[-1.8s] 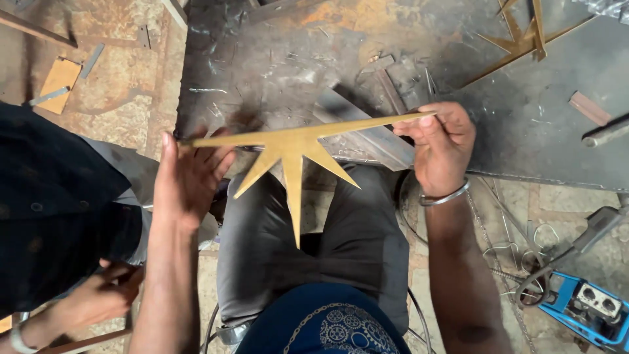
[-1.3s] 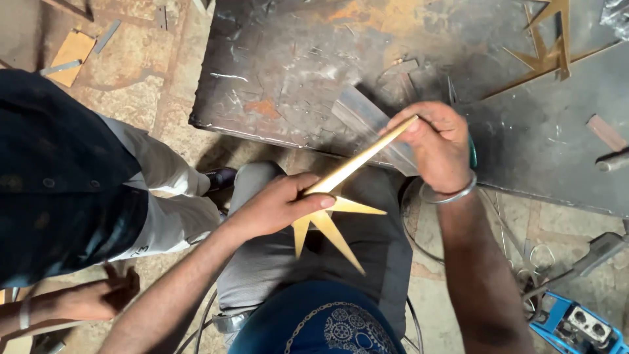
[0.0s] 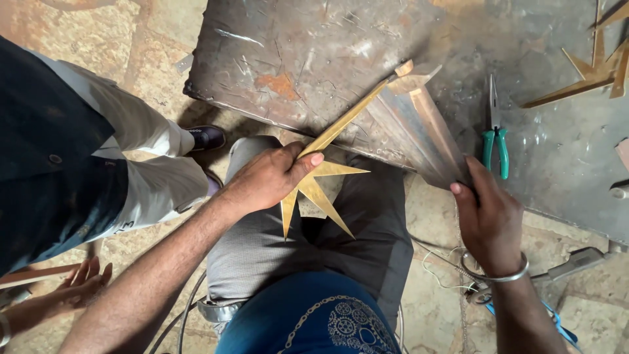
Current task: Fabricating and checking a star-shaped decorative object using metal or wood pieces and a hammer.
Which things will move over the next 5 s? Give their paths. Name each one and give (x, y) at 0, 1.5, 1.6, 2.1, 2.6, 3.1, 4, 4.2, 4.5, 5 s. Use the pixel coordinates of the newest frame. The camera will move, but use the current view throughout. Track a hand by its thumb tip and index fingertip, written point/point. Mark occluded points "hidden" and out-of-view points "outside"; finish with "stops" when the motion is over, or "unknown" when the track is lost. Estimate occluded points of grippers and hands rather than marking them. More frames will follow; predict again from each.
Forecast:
hammer: (438, 131) (424, 130) (429, 127) (432, 126) (455, 117) (432, 123) (451, 123) (448, 122) (434, 126) (455, 123)

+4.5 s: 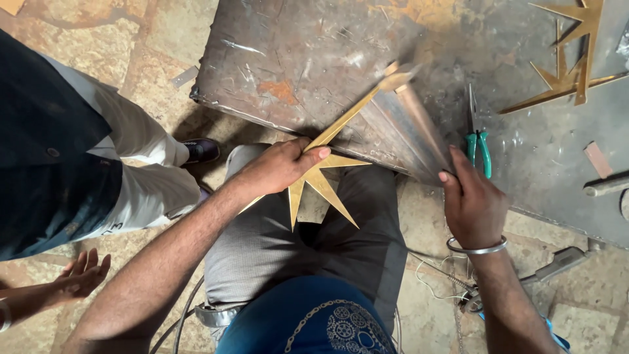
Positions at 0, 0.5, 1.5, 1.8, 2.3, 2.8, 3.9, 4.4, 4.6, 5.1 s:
brass star-shaped bracket: (310, 166) (310, 164) (307, 168) (306, 167) (330, 176) (351, 234) (360, 195) (416, 94) (419, 67) (420, 57)
hammer: (423, 123) (442, 119) (425, 118) (429, 113) (475, 89) stops
left hand: (327, 151)/(312, 153) (327, 150)/(313, 154) (324, 154)/(313, 154) (322, 154)/(310, 155) (337, 188)/(313, 176) (357, 243)/(339, 233) (370, 181)/(370, 157) (288, 70)/(329, 34) (350, 27)/outside outside
right hand: (444, 172)/(454, 148) (451, 170)/(463, 146) (447, 169)/(456, 148) (449, 168)/(460, 146) (480, 137)/(506, 111) (472, 209)/(498, 160) (499, 197)/(495, 187) (487, 184)/(489, 184) (430, 206)/(464, 214) (416, 171)/(469, 187)

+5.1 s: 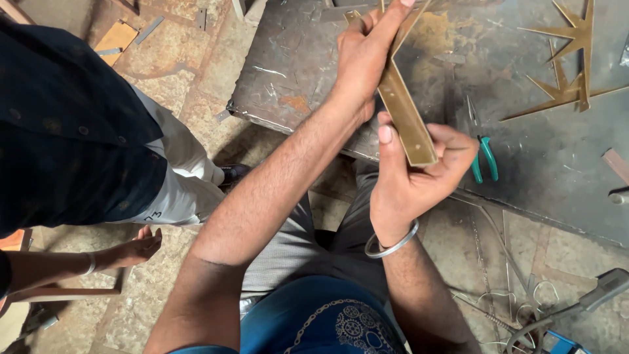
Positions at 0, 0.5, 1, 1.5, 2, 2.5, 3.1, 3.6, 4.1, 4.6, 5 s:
brass star-shaped bracket: (387, 59) (387, 56) (385, 57) (385, 59) (387, 59) (378, 77) (360, 163) (348, 193) (324, 150) (320, 151) (326, 154)
left hand: (402, 8)/(399, 27) (393, 6)/(395, 20) (392, 4)/(392, 19) (393, 1)/(394, 18) outside/(393, 19) (354, 72)/(348, 52) (325, 188)/(341, 143) (328, 213)/(338, 202) (308, 169)/(309, 158) (306, 164)/(302, 154) (312, 170)/(303, 163)
right hand: (388, 127)/(427, 135) (385, 124)/(420, 127) (386, 134)/(424, 137) (391, 136)/(432, 141) (391, 136)/(430, 138) (477, 150)/(516, 142) (472, 177)/(489, 156) (441, 138)/(446, 127) (409, 91)/(409, 80) (381, 94)/(381, 85) (399, 85)/(403, 73)

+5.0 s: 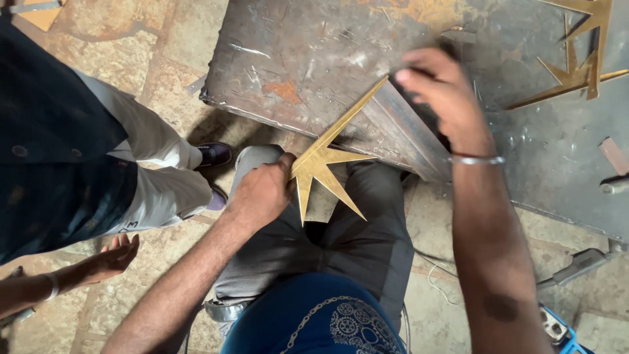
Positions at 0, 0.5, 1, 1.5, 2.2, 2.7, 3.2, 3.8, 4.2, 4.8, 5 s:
brass star-shaped bracket: (313, 160) (311, 162) (310, 164) (311, 162) (307, 164) (309, 165) (307, 163) (305, 162) (303, 163) (336, 192) (367, 132)
hammer: (465, 69) (471, 81) (424, 117) (423, 116) (418, 114) (422, 116) (435, 112) (420, 111) (454, 103) (477, 142) (477, 142)
left hand: (297, 180)/(286, 170) (295, 183)/(287, 170) (293, 183)/(288, 170) (294, 185)/(290, 171) (290, 183)/(288, 172) (290, 185)/(288, 173) (288, 184)/(284, 173) (289, 183)/(283, 172) (286, 183)/(280, 172) (310, 194)/(330, 178) (339, 120)/(334, 85)
right hand: (404, 78)/(410, 61) (468, 105)/(477, 99) (448, 144)/(455, 131) (444, 144)/(450, 132) (438, 143)/(444, 130) (444, 143)/(451, 129) (449, 144)/(458, 126) (438, 140)/(446, 125) (463, 138)/(469, 127) (446, 189)/(433, 169) (486, 201)/(489, 185)

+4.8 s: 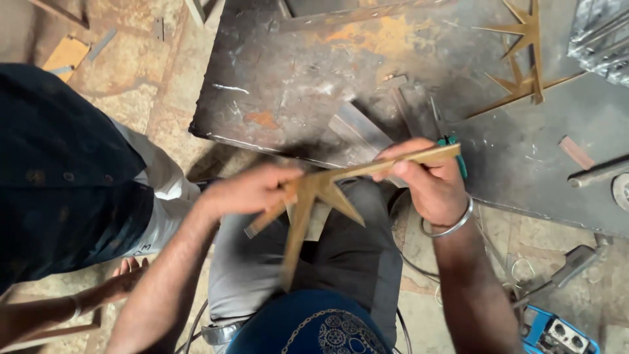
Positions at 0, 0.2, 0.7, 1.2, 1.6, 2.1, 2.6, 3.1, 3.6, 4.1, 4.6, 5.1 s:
brass star-shaped bracket: (313, 184) (329, 124) (353, 91) (357, 76) (353, 73) (351, 72) (344, 74) (342, 73) (342, 76) (341, 78) (335, 83) (297, 102)
left hand: (293, 192)/(309, 176) (309, 123)/(302, 95) (343, 54)/(377, 63) (356, 26)/(358, 46) (348, 20)/(358, 34) (345, 22)/(360, 27) (335, 22)/(348, 26) (333, 21)/(348, 24) (331, 21)/(348, 27) (331, 22)/(345, 30) (327, 27)/(333, 43) (295, 72)/(277, 59)
right hand: (401, 166)/(390, 153) (426, 164)/(429, 153) (338, 165)/(374, 166) (347, 144)/(388, 141) (348, 129)/(388, 129) (343, 129)/(386, 131) (358, 158)/(395, 143) (362, 169)/(395, 153) (362, 171)/(388, 143) (361, 177)/(389, 147) (358, 194)/(385, 165) (387, 229)/(403, 195)

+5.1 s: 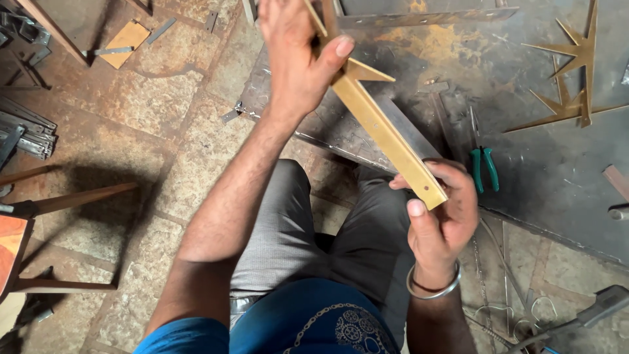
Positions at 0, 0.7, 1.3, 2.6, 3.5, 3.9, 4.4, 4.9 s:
brass star-shaped bracket: (342, 75) (306, 160) (305, 149) (335, 148) (336, 152) stops
hammer: (446, 126) (446, 126) (446, 126) (446, 126) (436, 103) (415, 109) stops
left hand: (344, 47)/(325, 42) (292, 177)/(282, 138) (286, 163)/(287, 136) (302, 174)/(310, 146) (302, 178)/(312, 144) stops
right hand: (412, 200)/(430, 169) (423, 190)/(412, 166) (415, 144)/(408, 135) (409, 104)/(387, 94) (460, 143)/(461, 138) (444, 150)/(448, 142) (450, 145)/(453, 137) (441, 147)/(445, 139)

